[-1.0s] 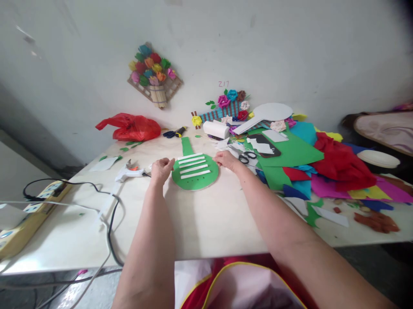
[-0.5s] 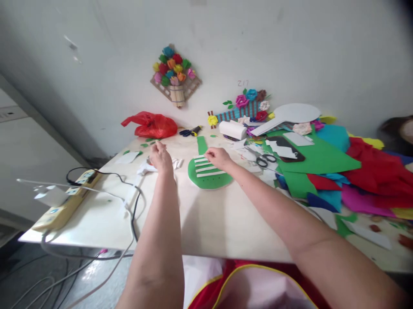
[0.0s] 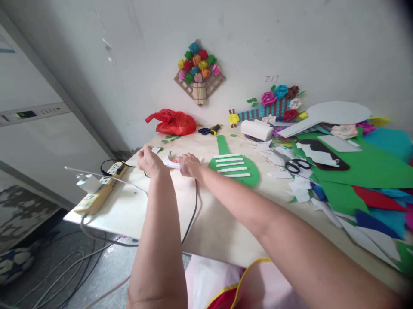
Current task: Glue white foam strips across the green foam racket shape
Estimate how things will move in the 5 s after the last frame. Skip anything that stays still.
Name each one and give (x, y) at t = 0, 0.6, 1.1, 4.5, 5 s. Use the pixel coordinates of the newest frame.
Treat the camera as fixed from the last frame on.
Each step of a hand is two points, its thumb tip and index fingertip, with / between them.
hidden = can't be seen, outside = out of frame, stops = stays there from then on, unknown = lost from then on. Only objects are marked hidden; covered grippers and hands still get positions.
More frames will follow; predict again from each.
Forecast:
white hot glue gun: (172, 162) (176, 140) (219, 110) (266, 143) (266, 143)
left hand: (146, 147)/(149, 150) (149, 125)/(150, 130) (178, 129)/(183, 126) unknown
right hand: (181, 168)/(177, 162) (180, 150)/(179, 144) (215, 120)/(218, 126) (256, 153)/(258, 153) (256, 153)/(256, 153)

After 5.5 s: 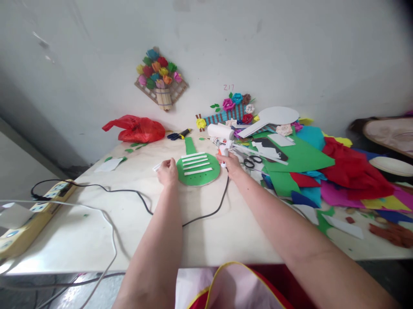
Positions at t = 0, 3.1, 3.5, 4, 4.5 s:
right hand: (218, 155)/(219, 155) (217, 159)/(218, 159) (217, 159)/(218, 159) (217, 159)/(218, 158) (210, 157)/(210, 157)

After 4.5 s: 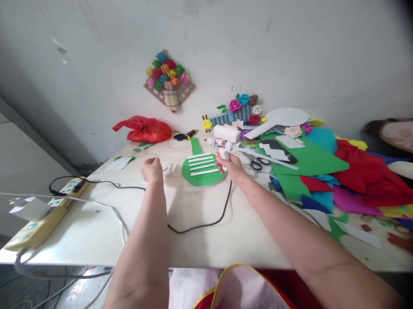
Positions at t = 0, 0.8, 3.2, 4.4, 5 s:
white hot glue gun: (224, 148) (223, 148) (154, 172) stops
left hand: (158, 158)/(158, 158) (170, 168)/(169, 165) (149, 132)/(150, 133) (183, 156)/(183, 156) (189, 155)/(188, 150)

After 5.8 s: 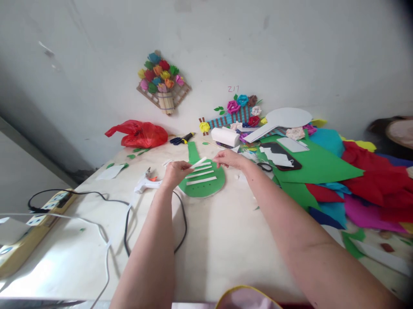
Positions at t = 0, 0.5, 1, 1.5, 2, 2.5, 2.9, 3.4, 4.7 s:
white foam strip: (197, 164) (190, 159) (188, 157) (213, 157) (208, 160) (197, 165) stops
white foam strip: (203, 165) (203, 165) (203, 165) (203, 165) (203, 165) (203, 165) (196, 169) stops
left hand: (193, 169)/(192, 168) (188, 166)/(185, 165) (187, 164)/(185, 163) (200, 181)/(199, 179) (199, 178)/(197, 177) (186, 164)/(184, 171) (188, 172)/(186, 174) stops
right hand: (212, 163)/(214, 165) (213, 181)/(210, 178) (217, 179)/(213, 179) (227, 164)/(226, 162) (221, 164)/(219, 163) (212, 170)/(209, 169) (210, 173)/(207, 172) (216, 169)/(213, 169) (214, 169)/(211, 168)

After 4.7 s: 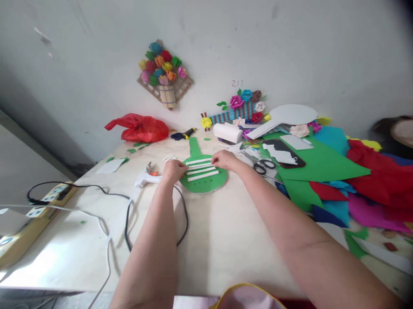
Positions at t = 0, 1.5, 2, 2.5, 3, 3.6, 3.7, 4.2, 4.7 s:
left hand: (187, 169)/(186, 170) (185, 166)/(185, 164) (183, 165)/(185, 163) (182, 167)/(184, 159) (182, 168)/(183, 159) (182, 168)/(183, 158) (182, 168)/(183, 158) (178, 160)/(178, 156) (174, 157)/(174, 153)
right hand: (216, 165)/(212, 164) (214, 161)/(211, 161) (215, 158)/(211, 156) (215, 160)/(208, 154) (214, 159)/(209, 154) (213, 159)/(209, 155) (214, 159)/(209, 155) (216, 155)/(214, 156) (209, 157)/(207, 157)

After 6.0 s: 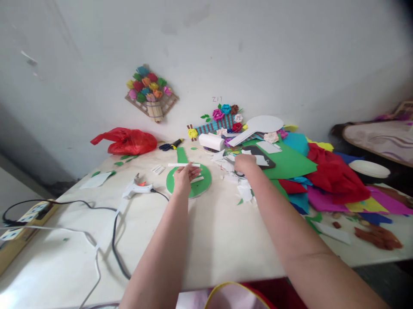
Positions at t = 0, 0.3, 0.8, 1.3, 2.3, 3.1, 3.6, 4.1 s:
black-handled scissors: hidden (233, 165) (216, 157) (200, 167) (198, 170) (202, 167) (209, 164) (216, 162)
white foam strip: (183, 165) (181, 166) (175, 165) (172, 165) (176, 166) (182, 164) (188, 160) (199, 162)
left hand: (193, 164)/(193, 166) (189, 164)/(190, 165) (181, 161)/(181, 163) (177, 161)/(178, 162) (183, 162)/(183, 163) (187, 159)/(189, 160) (194, 155)/(195, 156) (201, 168)/(202, 165)

